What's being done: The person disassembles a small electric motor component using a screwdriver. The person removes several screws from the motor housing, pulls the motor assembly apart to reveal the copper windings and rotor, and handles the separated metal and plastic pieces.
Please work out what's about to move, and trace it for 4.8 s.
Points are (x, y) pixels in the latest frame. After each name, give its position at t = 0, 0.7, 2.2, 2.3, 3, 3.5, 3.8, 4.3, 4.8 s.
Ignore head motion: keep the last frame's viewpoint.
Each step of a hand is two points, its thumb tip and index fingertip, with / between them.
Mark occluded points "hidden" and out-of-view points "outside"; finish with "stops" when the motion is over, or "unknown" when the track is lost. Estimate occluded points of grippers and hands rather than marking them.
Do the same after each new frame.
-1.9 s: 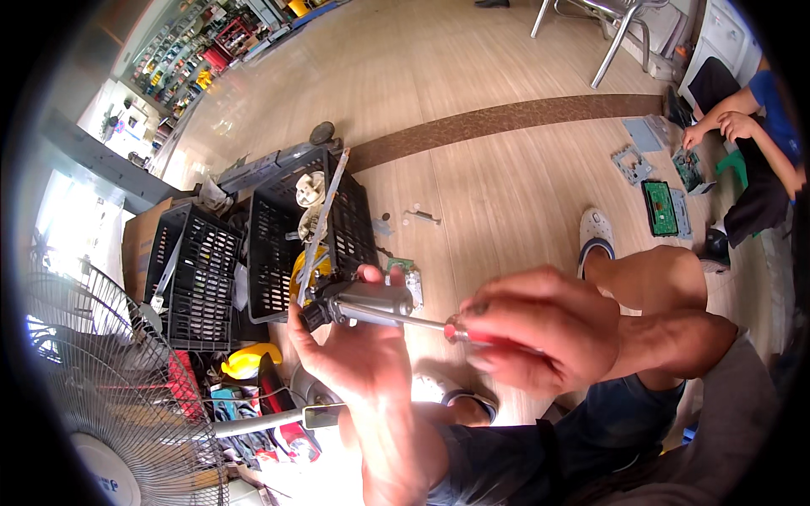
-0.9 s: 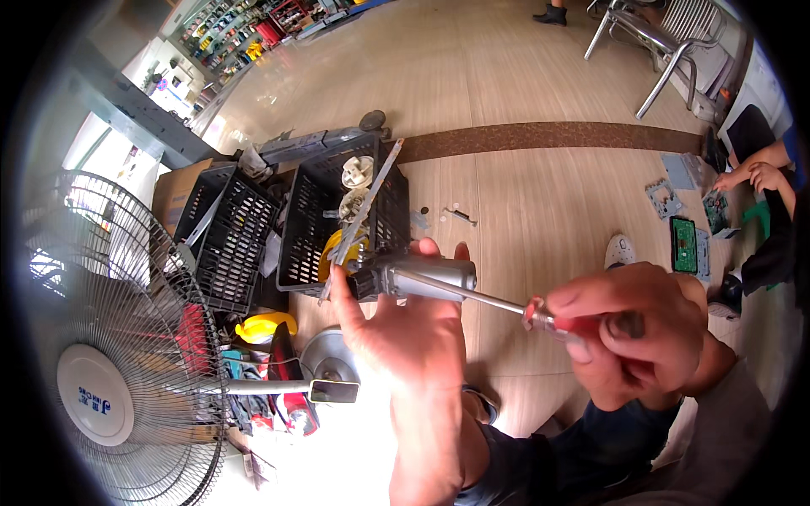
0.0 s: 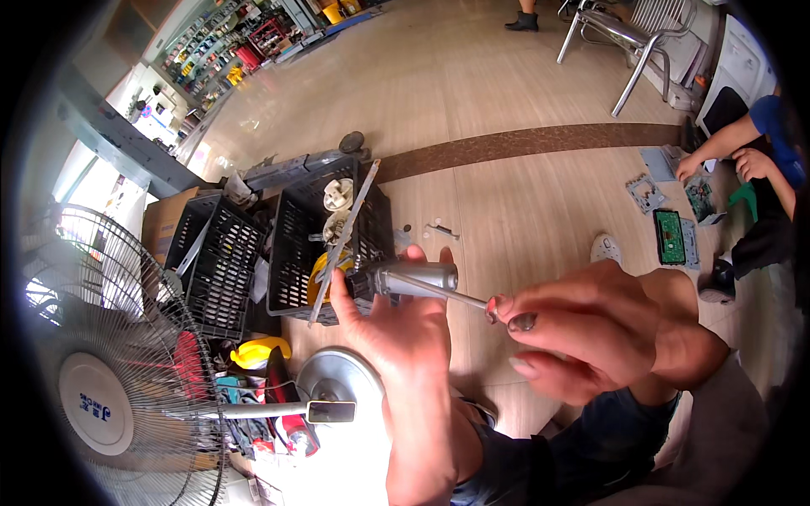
small electric motor with black gear housing: (400, 280) (382, 294) (413, 294) (414, 295) (415, 291) (418, 288) (410, 287) (424, 307) (383, 345)
red-handled screwdriver: (491, 306) (464, 308) (479, 275) (480, 269) (438, 305) (435, 326) (433, 360) (485, 260) (459, 262)
left hand: (334, 271)/(384, 251) (323, 285)/(369, 268) (358, 281)/(387, 266) (360, 281)/(388, 267) (385, 288)/(410, 266) (392, 293)/(411, 267) (377, 310)/(408, 261) (369, 319)/(408, 266) (332, 330)/(370, 305)
right hand: (523, 337)/(530, 324) (495, 330)/(487, 307) (489, 285)/(489, 276) (488, 282)/(488, 272) (449, 305)/(449, 292) (453, 309)/(455, 299) (461, 331)/(465, 309) (467, 267)/(469, 255) (475, 276)/(479, 274)

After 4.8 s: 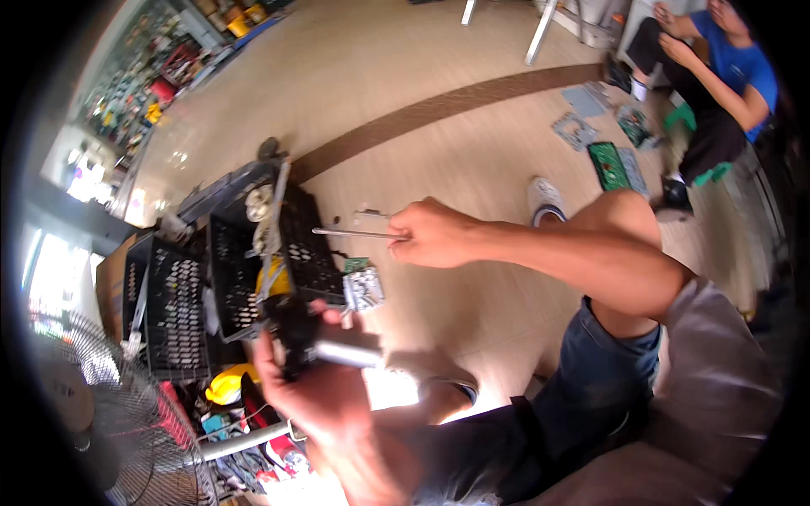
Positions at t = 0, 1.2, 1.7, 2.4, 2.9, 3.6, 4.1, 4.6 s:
small electric motor with black gear housing: (316, 339) (309, 367) (287, 358) (282, 295) (326, 271) (317, 271) (305, 284) (305, 284)
red-handled screwdriver: (386, 235) (504, 304) (497, 302) (432, 168) (445, 250) (407, 286) (400, 310) (396, 311)
left hand: (261, 335)/(293, 300) (249, 349)/(276, 322) (220, 347)/(251, 327) (232, 280)/(252, 257) (282, 253)/(303, 232) (272, 255)/(290, 238) (251, 272)/(289, 249) (256, 271)/(275, 243)
right hand: (405, 245)/(411, 243) (506, 324)/(506, 327) (493, 317)/(497, 323) (445, 185)/(447, 183) (471, 260)/(448, 233) (449, 305)/(423, 273) (449, 328)/(427, 306) (443, 335)/(418, 307)

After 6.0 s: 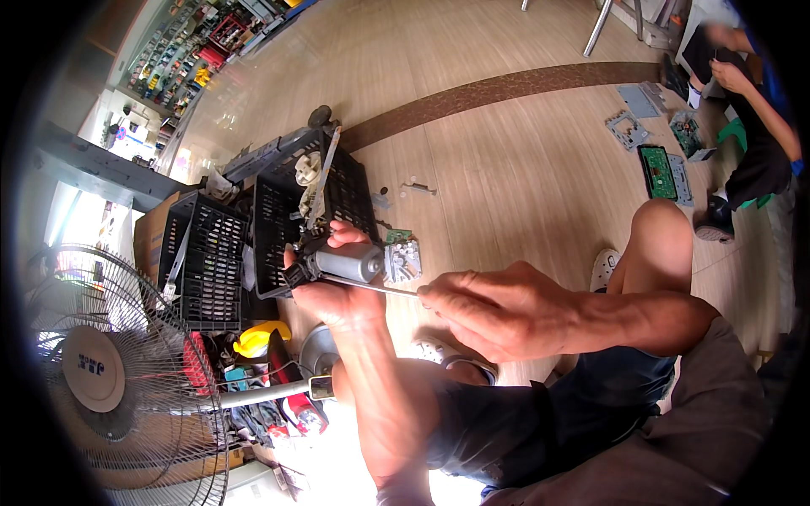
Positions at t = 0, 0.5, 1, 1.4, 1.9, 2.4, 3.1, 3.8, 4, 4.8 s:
small electric motor with black gear housing: (334, 262) (339, 259) (347, 261) (348, 259) (342, 254) (345, 252) (347, 262) (355, 252) (352, 253) (334, 240)
red-handled screwdriver: (418, 295) (430, 303) (436, 302) (446, 290) (437, 284) (441, 283) (457, 289) (466, 280) (462, 277) hidden
left hand: (283, 249)/(322, 215) (281, 251)/(316, 225) (293, 251)/(328, 229) (293, 249)/(326, 232) (285, 248)/(324, 231) (288, 244)/(325, 231) (285, 253)/(318, 237) (296, 243)/(325, 228) (296, 241)/(325, 230) (293, 241)/(327, 218)
right hand: (454, 312)/(436, 290) (446, 320)/(424, 289) (443, 314)/(433, 311) (459, 302)/(444, 274) (459, 304)/(449, 256) (471, 289)/(456, 252) (477, 300)/(462, 272) (466, 294)/(471, 270) (467, 293)/(477, 273) (474, 282)/(476, 263)

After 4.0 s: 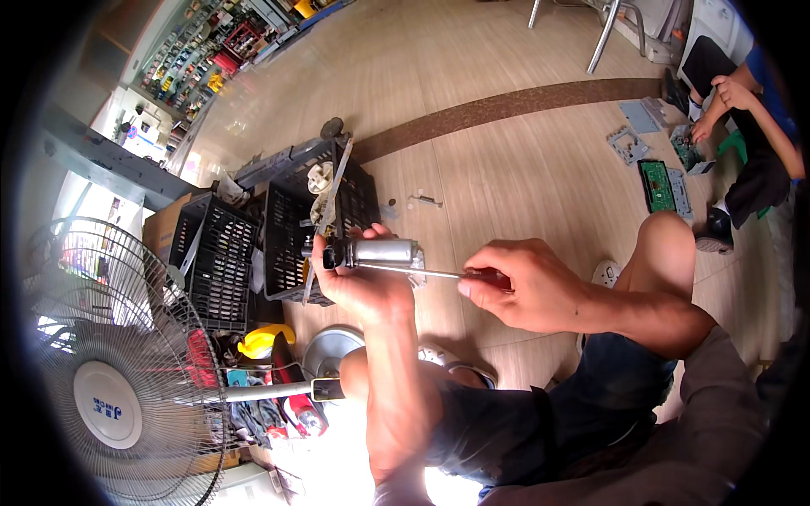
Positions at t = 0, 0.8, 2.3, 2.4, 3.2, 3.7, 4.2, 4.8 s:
small electric motor with black gear housing: (363, 252) (347, 240) (373, 242) (374, 241) (393, 242) (396, 242) (400, 240) (409, 235)
red-handled screwdriver: (463, 276) hidden (477, 264) (469, 262) (467, 258) (451, 252) (459, 252) (446, 238)
left hand: (312, 238)/(339, 230) (310, 238)/(342, 220) (328, 224)/(346, 217) (330, 224)/(348, 217) (363, 219)/(366, 218) (368, 215)/(365, 218) (375, 213)/(371, 216) (389, 207)/(381, 211)
right hand: (468, 291)/(478, 273) (474, 278)/(476, 261) (475, 269)/(483, 258) (475, 271)/(484, 261) (472, 263)/(487, 265) (463, 259)/(479, 259) (460, 254)/(469, 247) (452, 240)/(458, 233)

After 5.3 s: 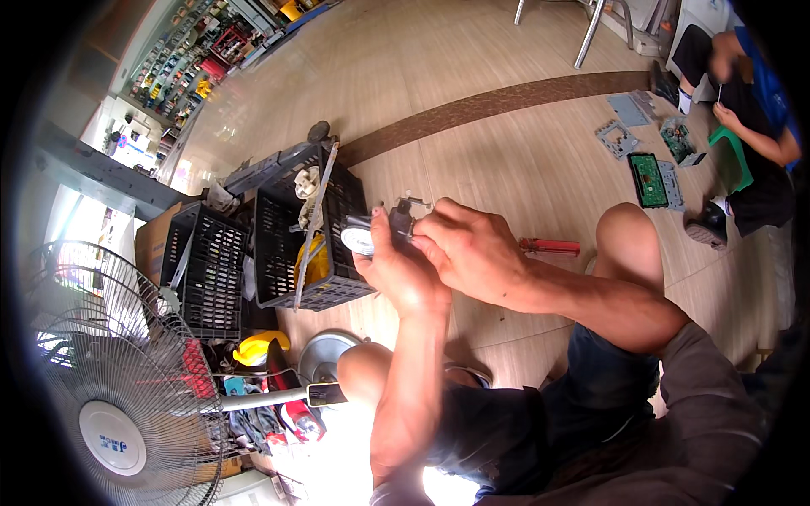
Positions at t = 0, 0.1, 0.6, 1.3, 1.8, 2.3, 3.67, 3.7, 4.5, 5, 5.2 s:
small electric motor with black gear housing: (392, 233) (382, 233) (344, 285) (343, 336) (365, 282) (387, 240) (361, 281) (358, 280) (354, 270) (351, 276) (348, 280)
red-handled screwdriver: (521, 244) (520, 245) hidden hidden (535, 246) (516, 296) (501, 309) (495, 313) (488, 267) (472, 275) (471, 279)
left hand: (378, 212)/(377, 213) (365, 213)/(369, 214) (295, 269)/(321, 255) (294, 315)/(314, 300) (315, 256)/(338, 233) (341, 231)/(361, 174) (291, 261)/(337, 247) (290, 262)/(337, 247) (289, 260)/(324, 241) (290, 266)/(320, 243) (287, 269)/(318, 245)
right hand: (427, 246)/(429, 238) (425, 247)/(428, 241) (516, 277)/(520, 276) (514, 309)/(522, 309) (456, 222)/(473, 239) (436, 233)/(455, 279) (472, 313)/(489, 326) (476, 319)/(493, 329) (506, 283)/(479, 253) (488, 285)/(459, 263) (488, 290)/(461, 270)

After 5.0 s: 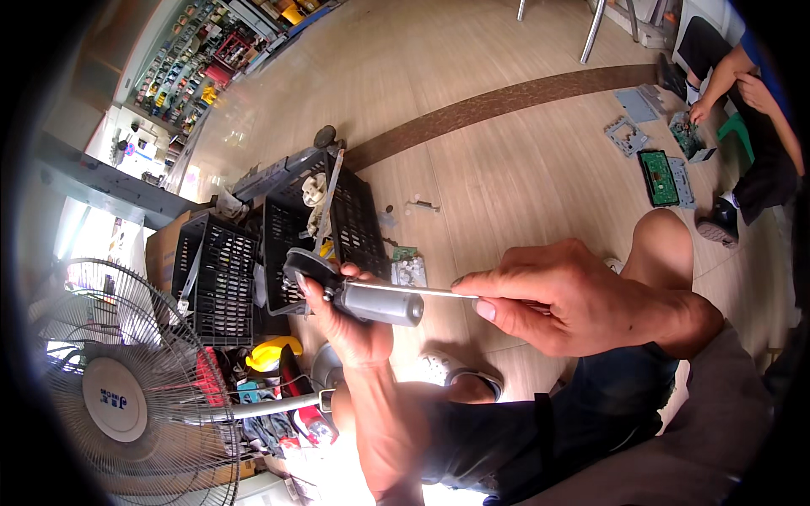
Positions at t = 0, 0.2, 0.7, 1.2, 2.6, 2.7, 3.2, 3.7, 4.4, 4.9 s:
red-handled screwdriver: (476, 297) (475, 301) (480, 302) (481, 300) (462, 312) (462, 310) (476, 298) (469, 297) (470, 290) (480, 278)
left hand: (296, 286)/(324, 261) (293, 288)/(323, 263) (294, 287)/(323, 264) (295, 289)/(322, 264) (305, 293)/(320, 273) (303, 291)/(318, 273) (299, 291)/(314, 275) (305, 291)/(312, 275) (305, 287)/(312, 272) (304, 281)/(312, 267)
right hand: (493, 307)/(462, 285) (492, 312)/(465, 292) (494, 314)/(466, 293) (494, 312)/(467, 292) (487, 335)/(471, 304) (486, 333)/(468, 301) (483, 313)/(476, 283) (477, 300)/(473, 299) (486, 301)/(475, 279) (482, 293)/(470, 270)

